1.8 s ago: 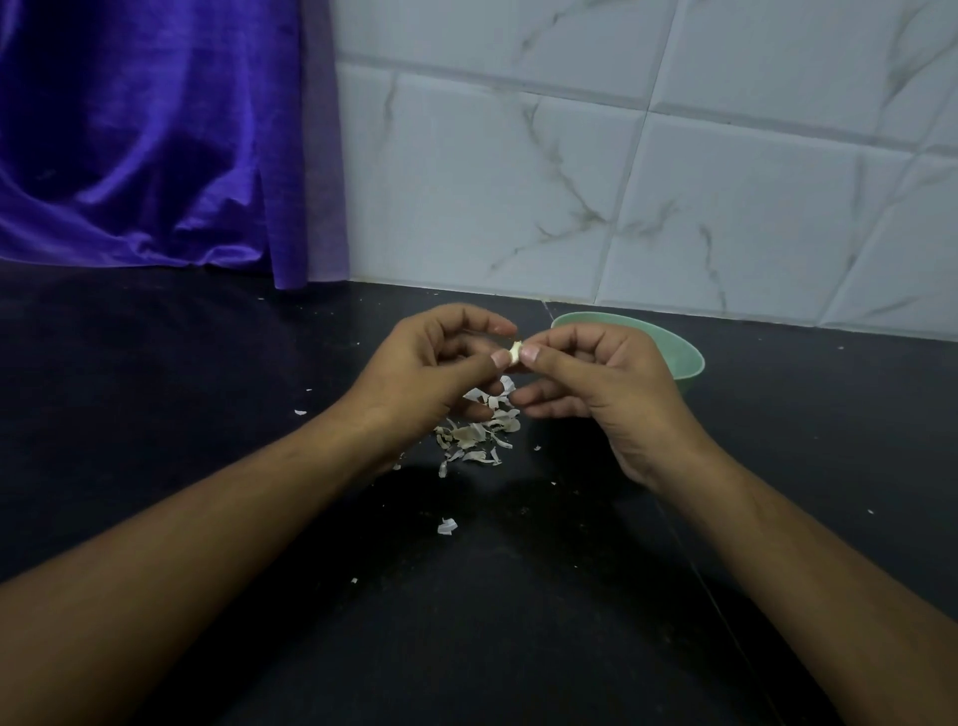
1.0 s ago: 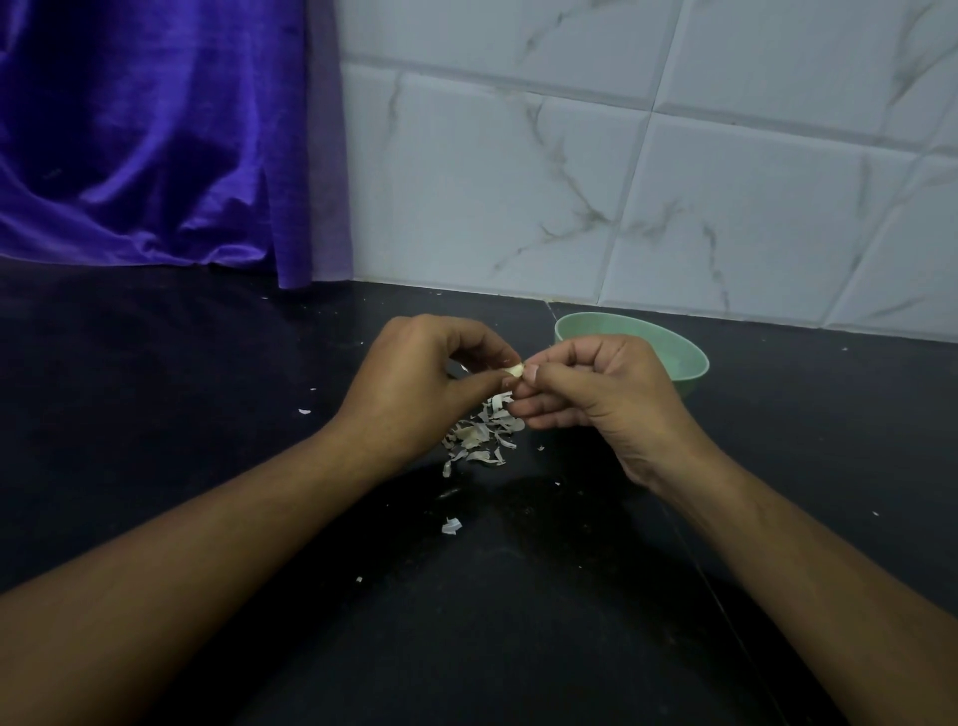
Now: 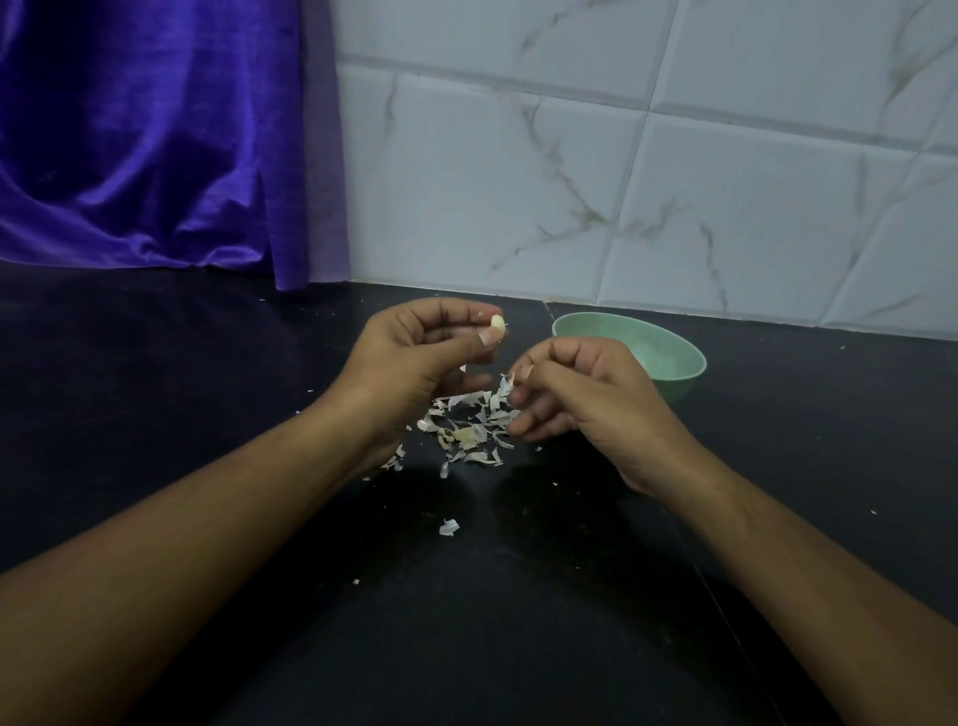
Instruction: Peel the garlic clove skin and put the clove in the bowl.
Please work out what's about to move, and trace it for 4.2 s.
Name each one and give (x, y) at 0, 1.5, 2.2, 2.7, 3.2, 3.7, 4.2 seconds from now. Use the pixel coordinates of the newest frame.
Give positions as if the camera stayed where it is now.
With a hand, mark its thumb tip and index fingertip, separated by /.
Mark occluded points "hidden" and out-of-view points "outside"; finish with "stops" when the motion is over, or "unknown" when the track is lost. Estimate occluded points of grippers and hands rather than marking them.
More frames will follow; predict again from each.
small garlic clove: (497, 323) (514, 357) (515, 344) stops
left hand: (495, 341)/(495, 323) (513, 376)/(503, 359) (514, 363)/(509, 348) (514, 360)/(512, 347) (518, 357)/(516, 347) (513, 356)/(516, 345) (511, 347)/(518, 329)
right hand: (526, 375)/(515, 386) (526, 364)/(519, 370) (531, 351)/(521, 357) (533, 355)/(522, 356) (534, 355)/(524, 356) (533, 357)/(525, 358) (531, 349)/(525, 352)

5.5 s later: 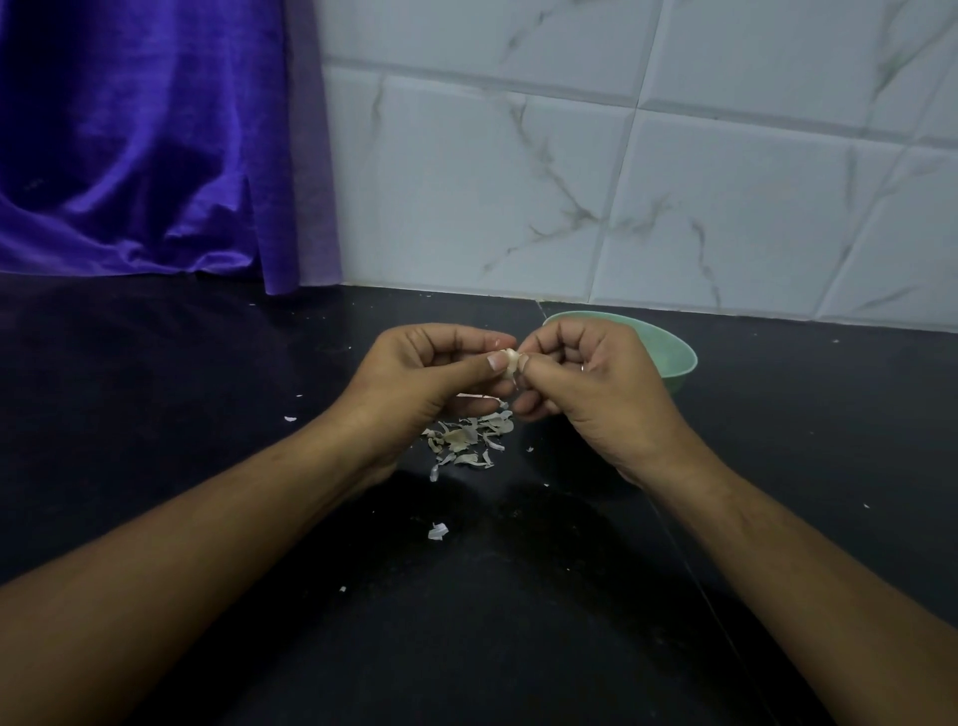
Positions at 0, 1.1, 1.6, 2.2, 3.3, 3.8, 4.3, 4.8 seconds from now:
small garlic clove: (512, 362) (498, 350) (464, 339) (468, 342) (507, 379) (514, 362) (513, 358) (496, 311)
left hand: (503, 364)/(509, 350) (491, 346)/(499, 326) (457, 340)/(465, 321) (462, 346)/(471, 323) (506, 384)/(501, 379) (511, 372)/(509, 363) (507, 366)/(509, 345) (489, 331)/(498, 309)
right hand: (517, 362)/(519, 369) (531, 348)/(523, 353) (539, 342)/(528, 350) (515, 367)/(528, 365) (520, 383)/(515, 386) (522, 369)/(517, 373) (516, 365)/(506, 373) (510, 369)/(510, 372)

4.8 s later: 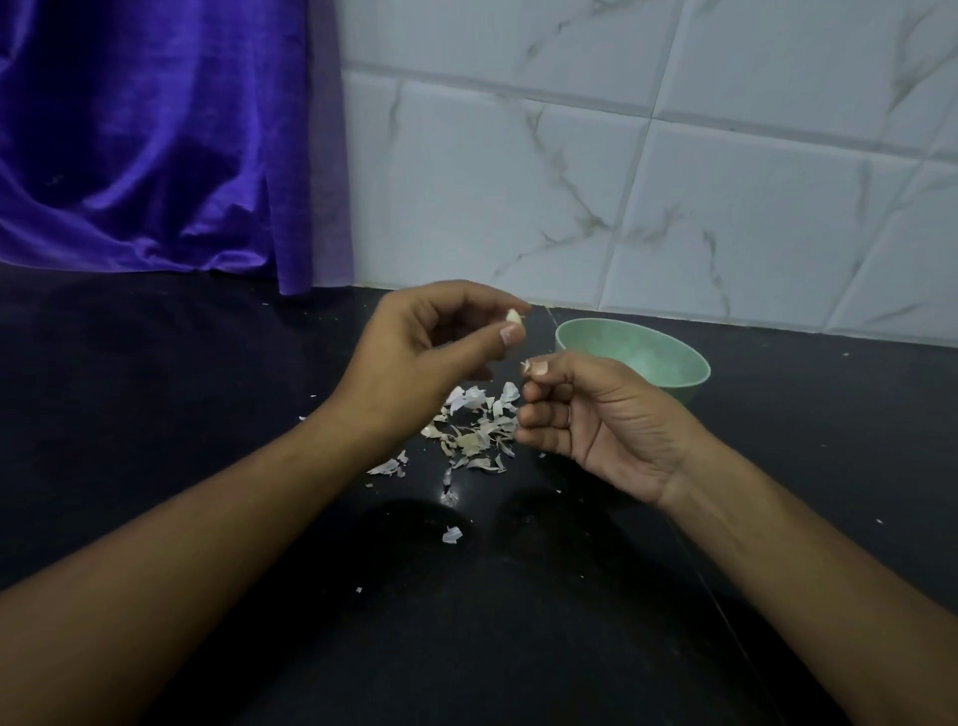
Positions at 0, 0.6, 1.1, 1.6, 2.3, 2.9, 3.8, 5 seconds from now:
small garlic clove: (513, 317) (513, 330) (521, 344) (521, 363) (522, 368) (519, 378) (523, 366) (524, 356)
left hand: (506, 337)/(515, 315) (506, 348)/(522, 331) (512, 360)/(526, 335) (517, 374)/(536, 353) (520, 380)/(512, 368) (519, 385)/(511, 377) (516, 379)/(515, 367) (523, 358)/(527, 346)
right hand: (527, 375)/(526, 378) (529, 362)/(541, 358) (533, 361)/(528, 358) (532, 370)/(530, 379) (532, 372)/(528, 378) (529, 382)/(525, 390) (531, 372)/(525, 377) (540, 352)/(530, 348)

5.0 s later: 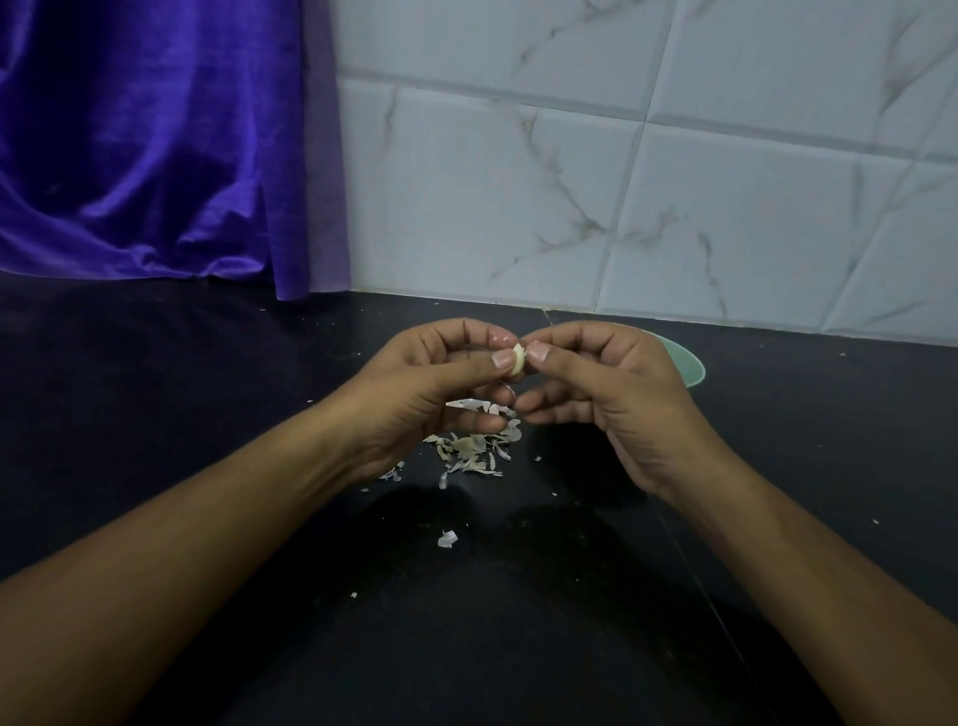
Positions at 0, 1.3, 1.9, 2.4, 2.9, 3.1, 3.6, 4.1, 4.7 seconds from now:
small garlic clove: (518, 359) (513, 353) (498, 342) (498, 346) (511, 369) (511, 367) (517, 368) (517, 374) (523, 367)
left hand: (516, 362)/(521, 349) (509, 356)/(515, 348) (498, 338)/(506, 338) (499, 341)/(506, 342) (511, 357)/(514, 368) (511, 353)/(508, 367) (511, 370)/(501, 379) (497, 361)/(499, 379) (507, 366)/(512, 368)
right hand: (533, 355)/(524, 352) (531, 388)/(532, 400) (517, 400)/(530, 387) (521, 385)/(522, 380) (519, 381)/(521, 365) (521, 376)/(522, 365) (528, 375)/(521, 363) (524, 379)/(519, 366) (534, 368)/(529, 357)

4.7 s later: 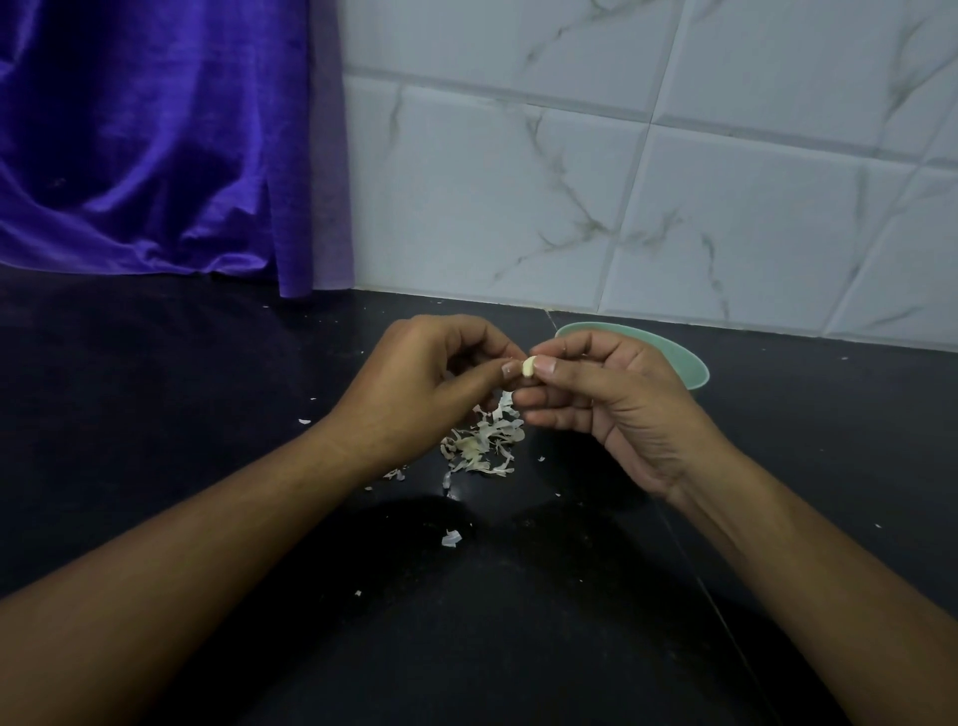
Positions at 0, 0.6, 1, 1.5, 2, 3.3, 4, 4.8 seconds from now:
partial garlic bulb: hidden hidden hidden hidden hidden (400, 382) (475, 383) (489, 393)
left hand: (513, 366)/(518, 368) (499, 360)/(503, 368) (490, 335)/(475, 381) (448, 362)/(470, 378) (467, 376)/(479, 386) (414, 391)/(412, 372) (502, 397)/(482, 388) (487, 368)/(494, 382)
right hand: (540, 368)/(535, 357) (529, 383)/(526, 370) (597, 322)/(604, 321) (599, 339)/(586, 331) (465, 456)/(464, 438) (478, 428)/(490, 441) (484, 417)/(497, 394) (482, 415)/(497, 391)

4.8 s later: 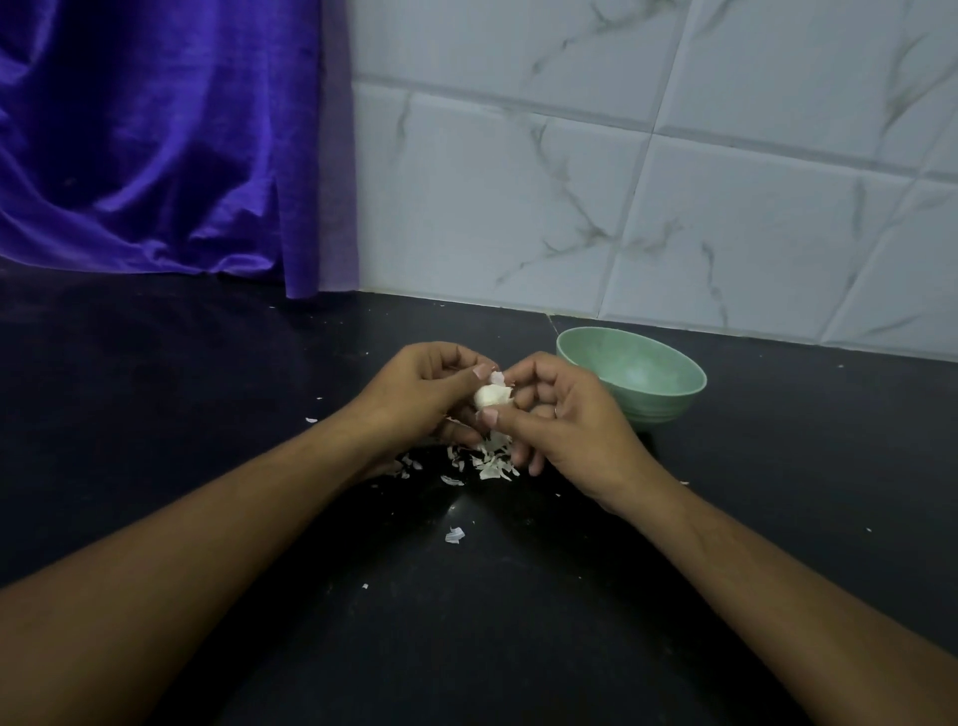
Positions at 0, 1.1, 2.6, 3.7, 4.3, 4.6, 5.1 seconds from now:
left hand: (490, 371)/(497, 384) (496, 384)/(506, 365) (505, 387)/(515, 380) (501, 336)/(496, 401) (483, 328)/(521, 369) (484, 337)/(516, 383) (484, 335)/(504, 380)
right hand: (485, 416)/(501, 393) (504, 404)/(515, 397) (502, 390)/(517, 387) (490, 373)/(498, 384) (488, 358)/(498, 386) (497, 362)/(502, 387) (490, 353)/(485, 383)

